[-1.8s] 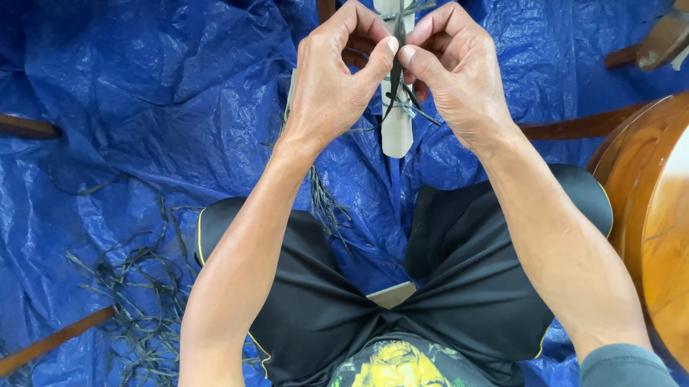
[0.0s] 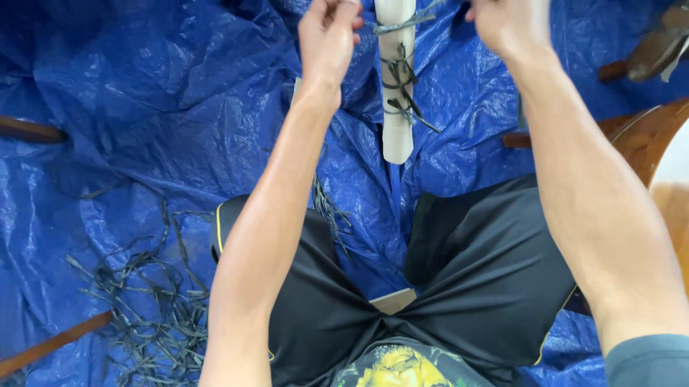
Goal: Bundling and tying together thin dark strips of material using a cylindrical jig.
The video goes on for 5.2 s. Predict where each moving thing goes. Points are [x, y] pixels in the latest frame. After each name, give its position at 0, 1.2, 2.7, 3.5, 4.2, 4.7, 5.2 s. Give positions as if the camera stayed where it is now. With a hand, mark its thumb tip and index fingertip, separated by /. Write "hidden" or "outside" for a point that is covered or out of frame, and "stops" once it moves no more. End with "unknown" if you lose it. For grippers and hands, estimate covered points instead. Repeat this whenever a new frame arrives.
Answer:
dark plastic tying strip: [521, 108] [372, 11] [394, 12] outside outside [396, 7] outside
left hand: outside/[359, 2] [364, 8]/[364, 6] outside outside outside/[359, 8] outside outside
right hand: outside/[469, 1] [432, 2]/outside [416, 8]/outside outside outside [410, 6]/outside outside

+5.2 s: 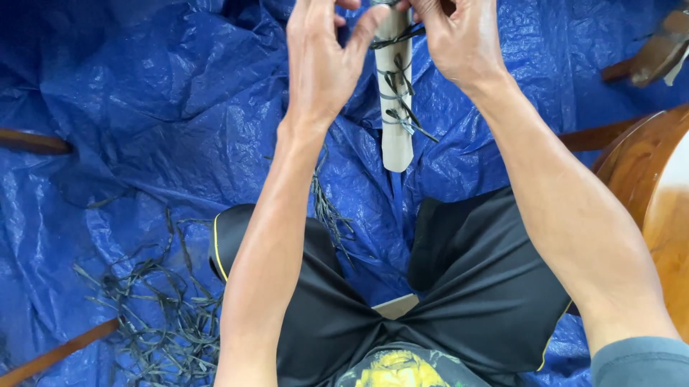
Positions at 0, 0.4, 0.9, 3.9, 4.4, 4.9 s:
bundle of dark strips: [321, 196] [321, 196] [321, 196] [321, 196] [329, 185] [432, 201]
left hand: [376, 3]/outside [386, 1]/[370, 2] [381, 8]/outside [332, 178]/[326, 175] [341, 194]/[319, 181] [375, 174]/[358, 152]

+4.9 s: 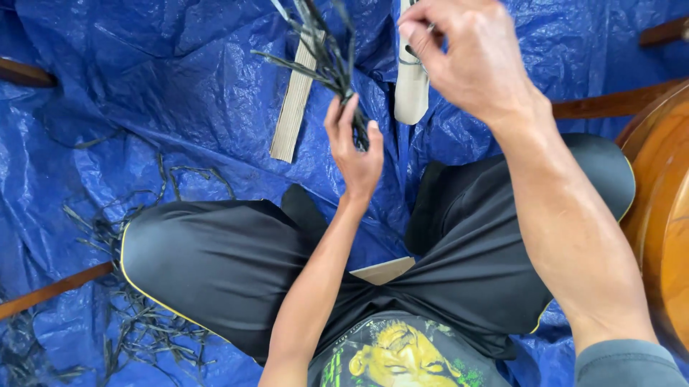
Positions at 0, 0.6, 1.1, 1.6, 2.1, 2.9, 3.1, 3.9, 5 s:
bundle of dark strips: [348, 99] [372, 115] [347, 118] [319, 137] stops
dark plastic tying strip: hidden [381, 45] [423, 28] [429, 45] [405, 18] outside outside [407, 2] hidden
left hand: [371, 124]/[353, 98] [389, 143]/[383, 118] [356, 140]/[351, 121] [353, 55]/[354, 39] outside outside/[407, 3] outside/[406, 4] outside unknown
right hand: [410, 24]/[413, 24] [381, 46]/[394, 39] outside outside outside/[412, 8] outside outside [424, 5]/outside unknown

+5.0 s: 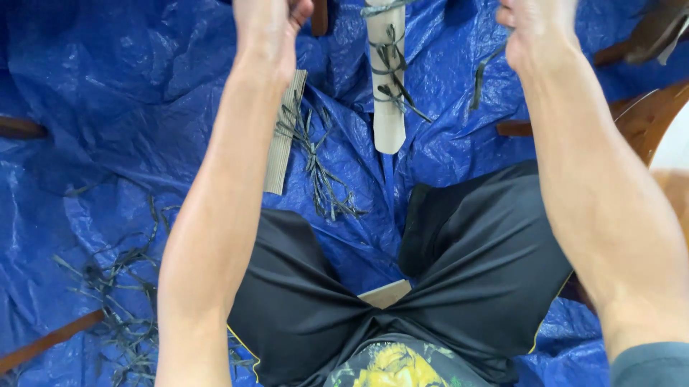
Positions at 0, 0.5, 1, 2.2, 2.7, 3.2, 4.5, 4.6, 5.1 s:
dark plastic tying strip: hidden [446, 7] outside outside outside outside outside outside outside

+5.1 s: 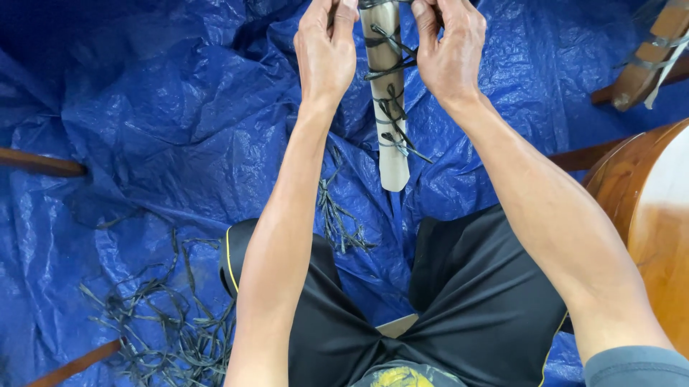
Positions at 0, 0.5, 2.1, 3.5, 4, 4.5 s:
dark plastic tying strip: [381, 3] [358, 8] [377, 5] stops
left hand: outside/[350, 2] [377, 2]/outside [380, 0]/outside [372, 8]/outside [373, 1]/outside [366, 0]/outside
right hand: [420, 3]/[424, 4] outside/[408, 3] outside/[392, 2] outside unknown

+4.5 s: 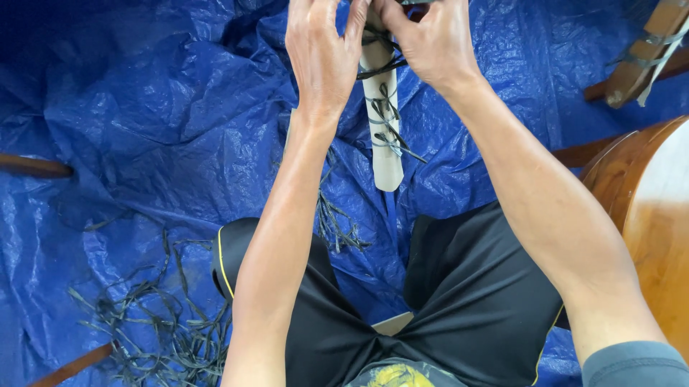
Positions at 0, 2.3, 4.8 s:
left hand: outside [488, 158]/[494, 147] unknown
right hand: outside/[384, 8] outside/[464, 9] [324, 263]/[333, 271]

